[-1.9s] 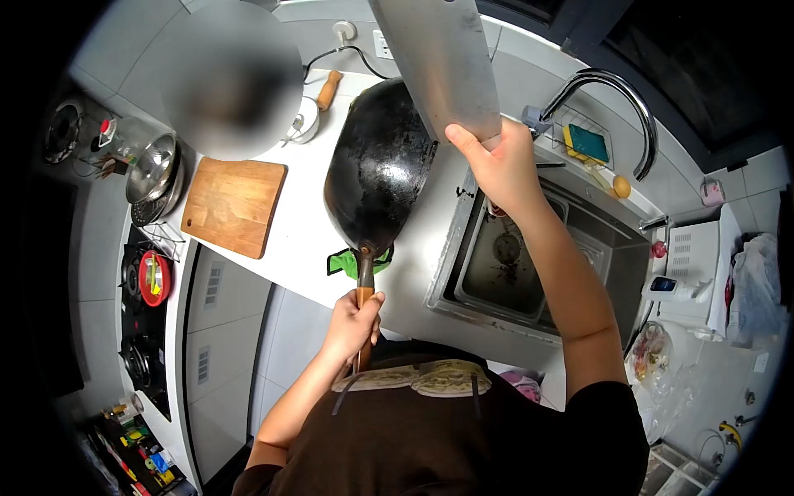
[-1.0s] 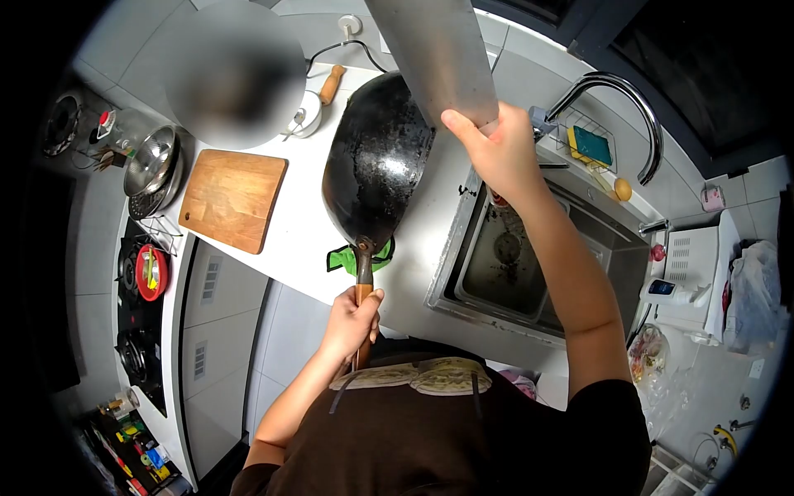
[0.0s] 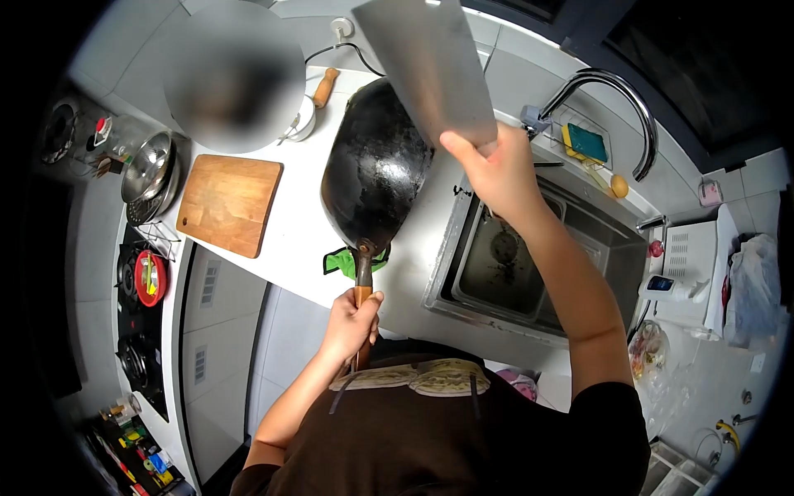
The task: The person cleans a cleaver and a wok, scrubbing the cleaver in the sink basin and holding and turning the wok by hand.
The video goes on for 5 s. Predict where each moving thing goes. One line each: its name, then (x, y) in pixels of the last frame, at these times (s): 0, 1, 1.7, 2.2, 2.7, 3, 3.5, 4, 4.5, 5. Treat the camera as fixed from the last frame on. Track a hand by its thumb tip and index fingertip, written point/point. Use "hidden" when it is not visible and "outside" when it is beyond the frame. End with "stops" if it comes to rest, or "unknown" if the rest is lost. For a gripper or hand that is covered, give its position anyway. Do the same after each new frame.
steel cleaver: (434, 74) (446, 65) (449, 62) (455, 63) (455, 77) (461, 67) (460, 67) (443, 73) (459, 67) (432, 89)
right hand: (444, 139)/(455, 145) (454, 124)/(456, 123) (455, 121)/(457, 121) (459, 121)/(465, 127) (460, 143)/(467, 148) (462, 130)/(469, 136) (463, 130)/(470, 131) (460, 142)/(472, 142) (464, 132)/(468, 133) (453, 151)/(456, 151)

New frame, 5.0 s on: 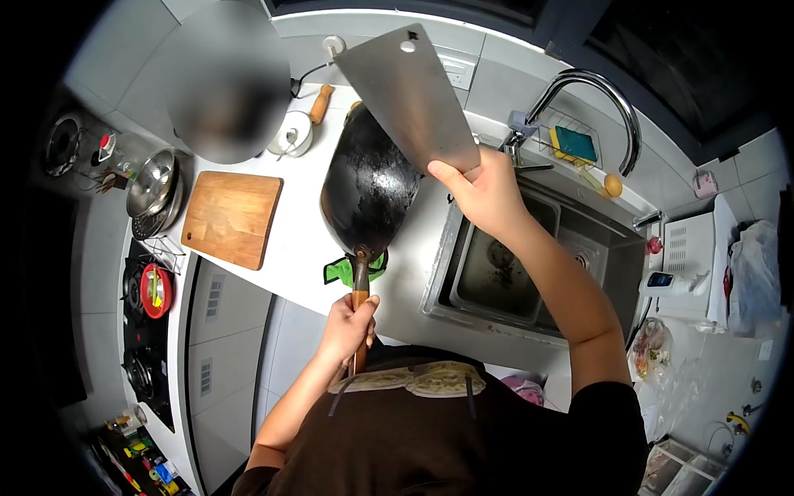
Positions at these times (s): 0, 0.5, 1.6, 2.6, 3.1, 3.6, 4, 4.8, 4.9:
black wok with wooden handle: (370, 186) (371, 183) (363, 178) (360, 183) (376, 184) (371, 182) (392, 183) (425, 182) (436, 188)
steel cleaver: (414, 102) (419, 94) (430, 79) (473, 259) (520, 242) stops
gray scouring cloth: hidden hidden hidden (503, 219) (503, 219) (503, 219) (519, 217) (560, 222) (557, 226)
left hand: (377, 296)/(372, 307) (377, 296)/(371, 307) (372, 294)/(368, 307) (371, 302)/(366, 302) (377, 302)/(370, 304) (379, 299)/(372, 300) (384, 303)/(377, 302) (399, 299)/(388, 297) (407, 301)/(397, 299)
right hand: (434, 159)/(439, 158) (435, 151)/(443, 151) (440, 139)/(443, 142) (497, 289)/(500, 270) (523, 245)/(524, 245) (539, 220)/(537, 221) (522, 222)/(517, 220) (569, 219)/(571, 210) (559, 222)/(561, 215)

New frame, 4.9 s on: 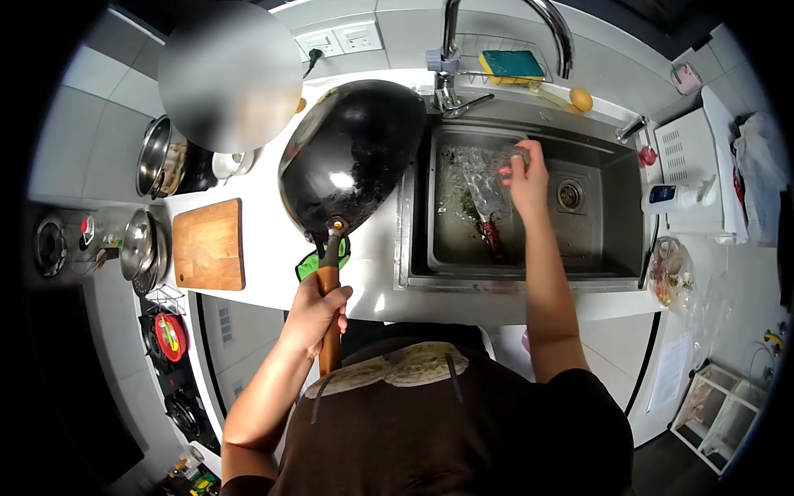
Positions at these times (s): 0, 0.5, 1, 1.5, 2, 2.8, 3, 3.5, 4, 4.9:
black wok with wooden handle: (347, 164) (371, 170) (364, 168) (360, 178) (350, 172) (340, 170) (344, 173) (336, 170) (315, 167) (326, 174)
steel cleaver: (484, 196) (484, 196) (484, 196) (484, 196) (488, 181) (473, 171) (476, 182) (480, 195) (483, 134) (385, 69)
gray scouring cloth: (515, 160) (423, 196) (433, 153) (473, 189) (465, 204) stops
left hand: (349, 288)/(341, 287) (372, 287)/(358, 281) (350, 297)/(340, 291) (335, 311)/(327, 298) (329, 306)/(321, 298) (327, 305)/(321, 297) (330, 306)/(322, 299) (327, 306)/(321, 300) (324, 310)/(319, 300) (336, 316)/(330, 308)
right hand: (515, 155)/(516, 146) (414, 212)/(420, 188) (440, 187)/(425, 174) (472, 191)/(473, 182) (484, 219)/(488, 212) (487, 195)/(495, 198) (491, 189)/(494, 197) (502, 199)/(508, 215) (494, 183)/(495, 177) (401, 128)/(406, 130)

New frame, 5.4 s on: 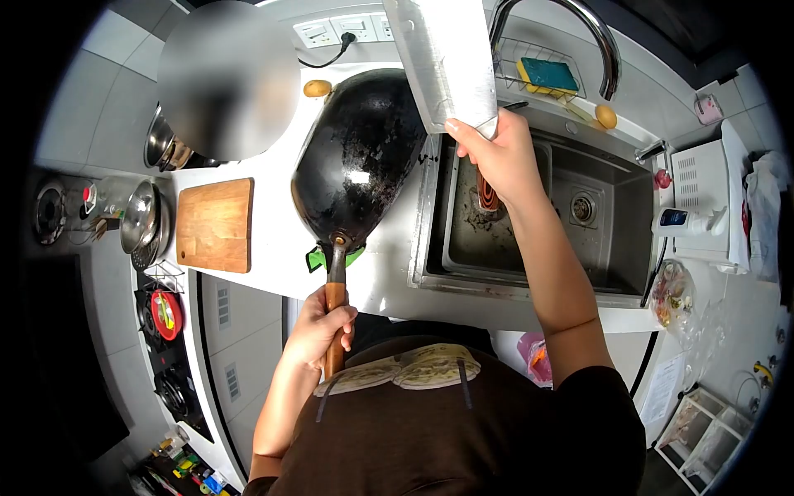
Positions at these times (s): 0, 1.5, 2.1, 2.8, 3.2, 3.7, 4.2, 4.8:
black wok with wooden handle: (357, 161) (348, 167) (347, 166) (343, 165) (341, 162) (326, 149) (323, 172) (343, 173)
steel cleaver: (449, 66) (428, 90) (424, 92) (418, 104) (418, 79) (430, 69) (444, 67) (453, 70)
left hand: (353, 309)/(347, 302) (356, 309)/(348, 302) (356, 309)/(350, 299) (356, 307)/(348, 298) (353, 305)/(347, 297) (310, 279)/(317, 273) (313, 335)/(318, 318) (330, 330)/(334, 312)
right hand: (447, 124)/(450, 125) (427, 161)/(430, 154) (425, 170)/(431, 164) (430, 170)/(435, 166) (419, 154)/(424, 142) (420, 143)/(423, 143) (426, 149)/(431, 143) (437, 148)/(443, 142)

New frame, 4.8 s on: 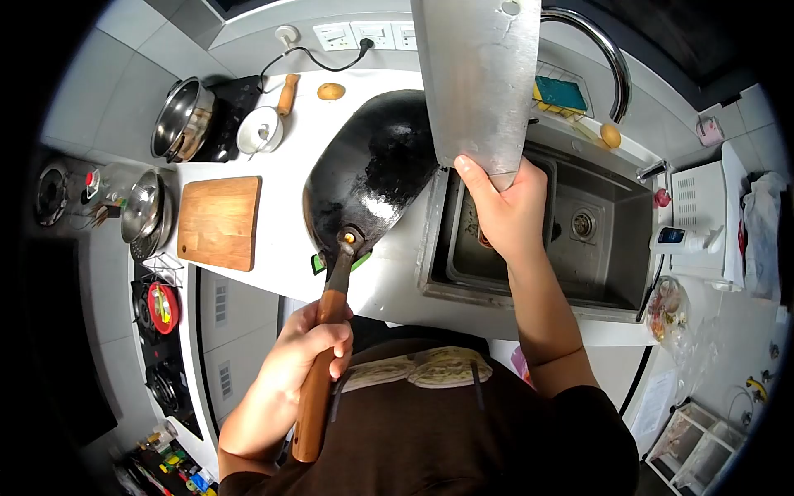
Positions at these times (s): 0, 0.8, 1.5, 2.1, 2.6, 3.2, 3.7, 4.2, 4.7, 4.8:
steel cleaver: (479, 87) (472, 88) (478, 95) (478, 97) (471, 96) (461, 98) (463, 98) (444, 104) (427, 120) (465, 103)
right hand: (460, 160)/(464, 155) (462, 158)/(466, 153) (462, 172)/(465, 173) (464, 174)/(465, 172) (457, 179)/(461, 179) (462, 175)/(467, 172) (463, 176)/(464, 175) (453, 189)/(455, 183) (442, 202)/(446, 194) (450, 192)/(454, 184)

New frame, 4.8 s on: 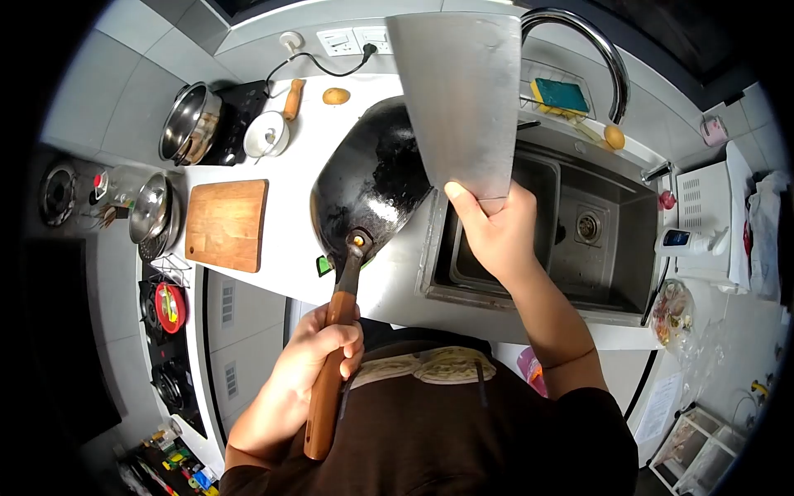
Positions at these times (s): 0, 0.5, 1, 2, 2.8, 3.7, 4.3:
steel cleaver: (460, 107) (456, 111) (473, 118) (460, 58) (454, 70) (466, 56) (474, 61)
right hand: (447, 195)/(451, 186) (444, 196)/(449, 189) (458, 190)/(461, 185) (458, 115)/(462, 124) (460, 137)/(461, 134) (463, 121)/(464, 115) (467, 127)/(468, 127)

